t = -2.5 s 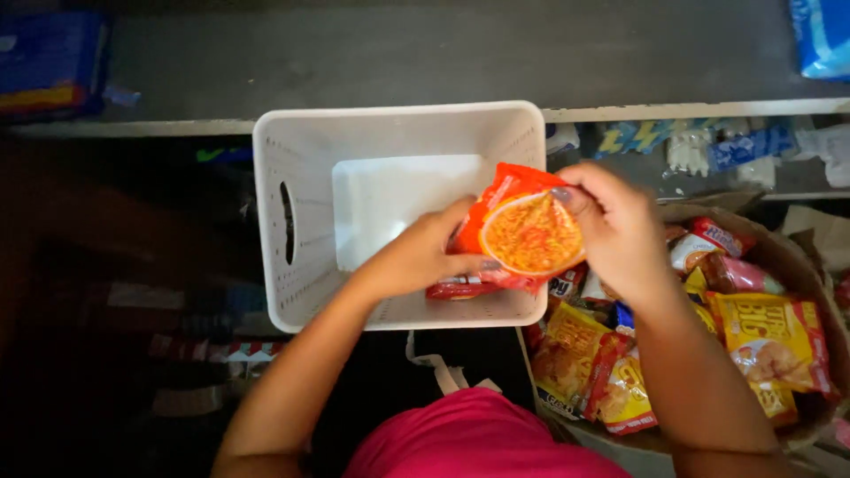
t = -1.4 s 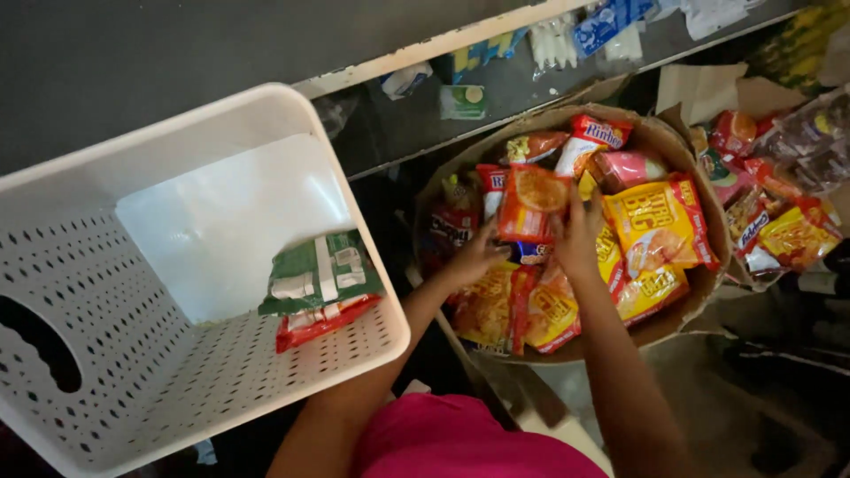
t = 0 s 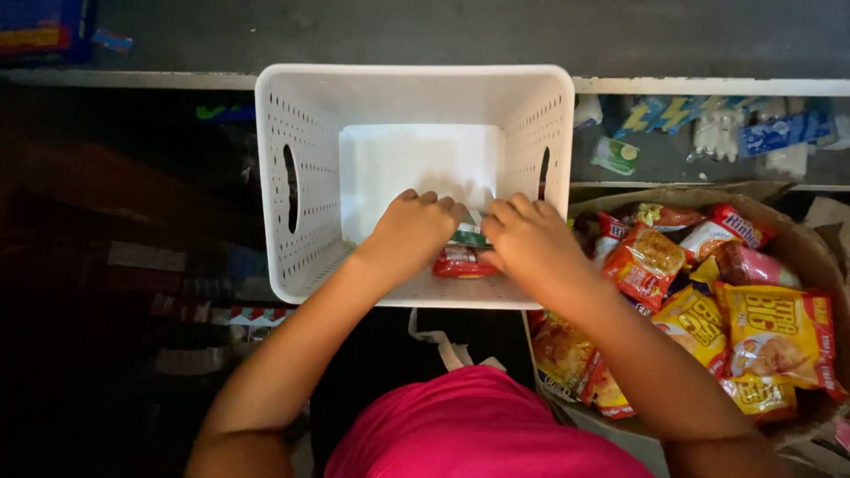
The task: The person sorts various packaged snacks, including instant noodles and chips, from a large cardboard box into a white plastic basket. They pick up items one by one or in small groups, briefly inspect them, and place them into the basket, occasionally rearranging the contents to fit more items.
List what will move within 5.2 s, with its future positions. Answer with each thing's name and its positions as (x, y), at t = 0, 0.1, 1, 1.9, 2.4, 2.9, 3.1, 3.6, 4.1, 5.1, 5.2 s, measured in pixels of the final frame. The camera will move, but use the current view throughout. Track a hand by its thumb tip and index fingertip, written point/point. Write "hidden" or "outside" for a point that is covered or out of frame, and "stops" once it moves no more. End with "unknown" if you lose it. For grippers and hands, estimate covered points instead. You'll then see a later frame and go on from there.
green Pancit Canton noodle packet: (466, 228) (466, 226) (624, 253) (648, 341) (642, 320) (615, 344) stops
red Pancit Canton noodle packet: (464, 263) (464, 263) (464, 263) (464, 263) (464, 263) (500, 260) (491, 255) (549, 240) (798, 289) outside outside
large cardboard box of snacks: (691, 319) (691, 319) (691, 319) (691, 319) (691, 319) (691, 319) (691, 319) (691, 319) (691, 319) (690, 330) (694, 339)
left hand: (435, 232)/(449, 218) (436, 229)/(449, 214) (613, 299)/(607, 248) (622, 363)/(630, 325) (678, 409)/(715, 388) (497, 276)/(498, 253) (463, 265)/(470, 248) (529, 243)/(526, 203) (756, 306)/(739, 248) (556, 251)/(542, 232) (567, 252)/(552, 232)
right hand: (487, 254)/(486, 233) (488, 252)/(490, 233) (763, 214)/(739, 191) (667, 338)/(705, 329) (629, 319)/(659, 297) (611, 255)/(616, 224) (533, 266)/(534, 244) (604, 238)/(608, 228) outside (731, 456)/outside (660, 454)/outside

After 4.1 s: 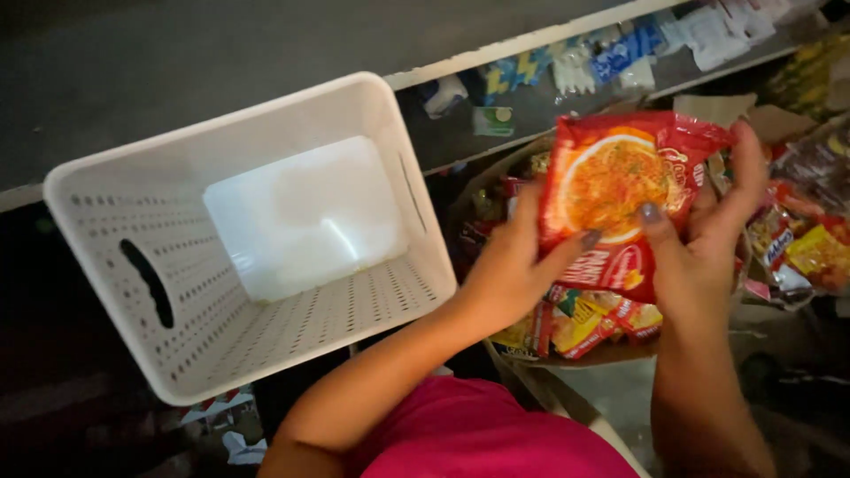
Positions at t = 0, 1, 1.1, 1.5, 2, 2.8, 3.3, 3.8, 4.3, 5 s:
green Pancit Canton noodle packet: (549, 286) (549, 286) (549, 286) (549, 286) (549, 286) (549, 286) (549, 286) (680, 233) (680, 226) (680, 226)
red Pancit Canton noodle packet: (624, 199) (692, 162) stops
large cardboard box of snacks: (591, 252) (600, 252) (603, 260) (566, 261) (632, 284) (623, 251) (641, 227) (621, 227) stops
yellow Extra Big noodle packet: (513, 314) (513, 314) (513, 314) (513, 314) (513, 314) (513, 314) (513, 314) (622, 269) (633, 245) (607, 253)
left hand: (581, 237)/(552, 187) (462, 224)/(443, 211) (471, 222)/(452, 208) (475, 235)/(455, 224) (526, 274)/(525, 256) (522, 230)/(495, 207) (554, 219)/(547, 185) (569, 262)/(569, 251) (582, 260)/(587, 217) (573, 282)/(612, 236)
right hand: (650, 209)/(735, 144) (669, 347)/(741, 375) (618, 369)/(665, 384) (577, 362)/(563, 359) (690, 392)/(682, 406) (663, 348)/(652, 351) (703, 313)/(725, 309) (652, 256)/(675, 260) (667, 244)/(683, 257) (631, 258)/(652, 265)

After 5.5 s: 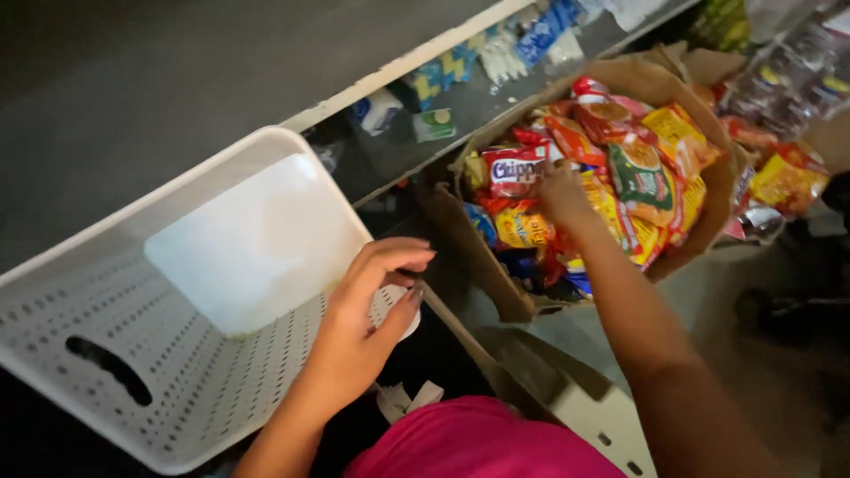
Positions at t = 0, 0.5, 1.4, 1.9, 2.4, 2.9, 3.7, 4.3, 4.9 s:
white perforated plastic basket: (219, 292) (169, 322) (86, 441) (86, 441) (86, 441) (86, 441) (185, 344) (235, 315) (235, 315)
red Chippy snack bag: (518, 171) (513, 156) (107, 355) (214, 444) (101, 400) (192, 401) (191, 404) (291, 357) (259, 357)
orange Spicy Seafood Curls bag: (522, 223) (528, 202) (296, 331) (149, 380) (257, 344) (271, 345) (271, 345) (314, 338) (329, 322)
left hand: (414, 294)/(426, 254) (364, 298)/(368, 258) (46, 412)/(33, 377) (159, 462)/(156, 421) (67, 446)/(42, 430) (153, 438)/(152, 417) (28, 445)/outside (279, 390)/(254, 343) (523, 289)/(538, 266)
right hand: (527, 212)/(526, 195) (538, 168)/(538, 162) (329, 258)/(315, 259) (185, 367)/(127, 286) (294, 330)/(246, 316) (302, 320)/(247, 315) (331, 272)/(324, 229) (342, 377)/(321, 352) (627, 228)/(628, 221)

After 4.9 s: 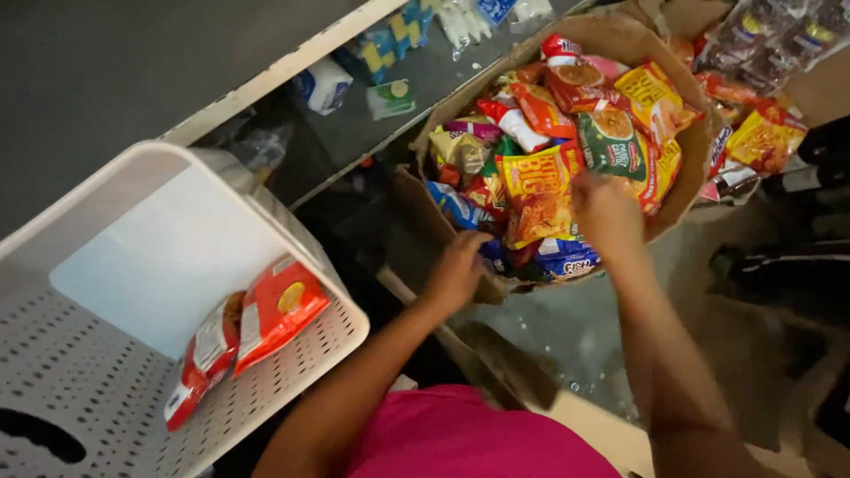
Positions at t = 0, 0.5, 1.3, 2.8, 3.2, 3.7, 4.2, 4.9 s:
blue Oishi Fish Crackers bag: (494, 250) (499, 254) (505, 243) (205, 326) (179, 349) outside (73, 357) (58, 346)
red and white cheese sticks bag: (513, 125) (513, 125) (513, 125) (188, 162) (104, 199) (199, 282) (217, 313) (186, 346)
left hand: (476, 262)/(489, 238) (490, 259)/(496, 240) (495, 264)/(487, 238) outside/(59, 428) outside/(46, 427) outside outside outside
right hand: (576, 191)/(577, 184) (550, 264)/(549, 243) (534, 160)/(530, 152) (200, 350)/(82, 241) (178, 323)/(149, 265) (136, 364)/(34, 370) (140, 395)/(51, 347) (141, 397)/(35, 328)

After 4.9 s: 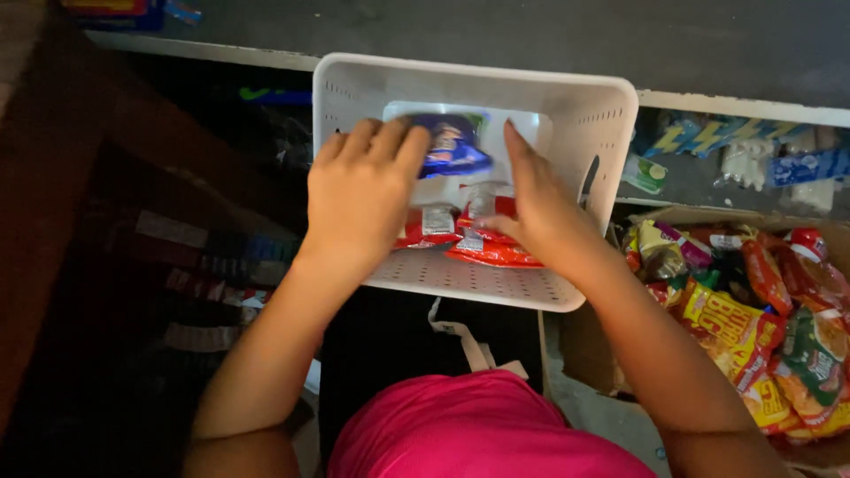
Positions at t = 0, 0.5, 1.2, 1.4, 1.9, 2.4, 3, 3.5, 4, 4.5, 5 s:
blue Oishi Fish Crackers bag: (445, 146) (435, 196) (379, 203) stops
yellow Extra Big noodle packet: (725, 332) (725, 332) (725, 332) (725, 332) (735, 347) outside stops
pale yellow Oishi Potato Fries bag: hidden hidden hidden hidden hidden (745, 355) (704, 324) (683, 314) (717, 300) (777, 343) (525, 129)
blue Oishi Fish Crackers bag: hidden hidden hidden hidden (796, 351) (796, 351) (796, 351) (737, 347) (785, 335) outside (678, 222)
left hand: (408, 177)/(424, 143) (415, 209)/(436, 182) (734, 397)/(799, 384) (726, 359)/(763, 351) (671, 337)/(691, 321) (672, 330)/(691, 314) (697, 366)/(698, 303) (690, 321)/(687, 300) (727, 317)/(717, 294) (779, 380)/(781, 315) (484, 195)/(471, 120)
right hand: (479, 222)/(502, 133) (493, 257)/(502, 186) outside outside (765, 373)/(764, 375) (818, 363)/(796, 352) (735, 330)/(746, 321) (726, 359)/(732, 371) (789, 360)/(805, 355) outside (671, 251)/(749, 199)

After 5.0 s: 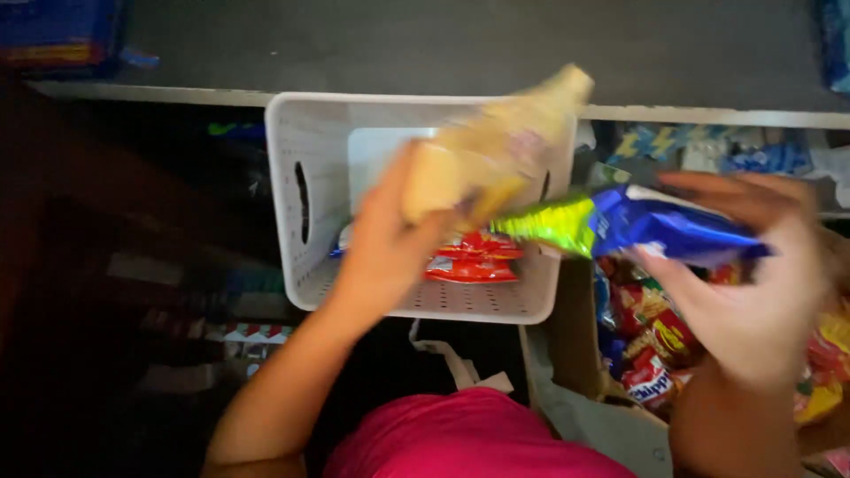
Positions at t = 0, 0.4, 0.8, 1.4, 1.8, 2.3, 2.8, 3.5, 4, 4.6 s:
pale yellow Oishi Potato Fries bag: (491, 153) (317, 134) (371, 173) (414, 195) (385, 208) (411, 202) (386, 203) stops
blue Oishi Fish Crackers bag: (631, 226) (451, 187) (455, 204) (462, 207) (460, 199) (459, 201) (512, 215) stops
green and red snack bag: (670, 303) (670, 303) (670, 303) (670, 303) (670, 303) (670, 303) (670, 303) (670, 303) (674, 320) (625, 315)
left hand: (456, 213)/(440, 148) (307, 169)/(272, 125) (348, 198)/(329, 156) (384, 231)/(375, 129) (359, 207)/(371, 171) (397, 232)/(427, 167) (737, 401)/(792, 389) (653, 332)/(674, 316) (686, 342)/(705, 287) (656, 316)/(648, 291)
right hand: (626, 252)/(683, 201) (464, 208)/(453, 166) (446, 235)/(444, 165) (433, 214)/(430, 164) (487, 224)/(470, 180) (500, 227)/(481, 179) outside (694, 315)/(731, 327) (704, 341)/(708, 336) (730, 335)/(736, 326)

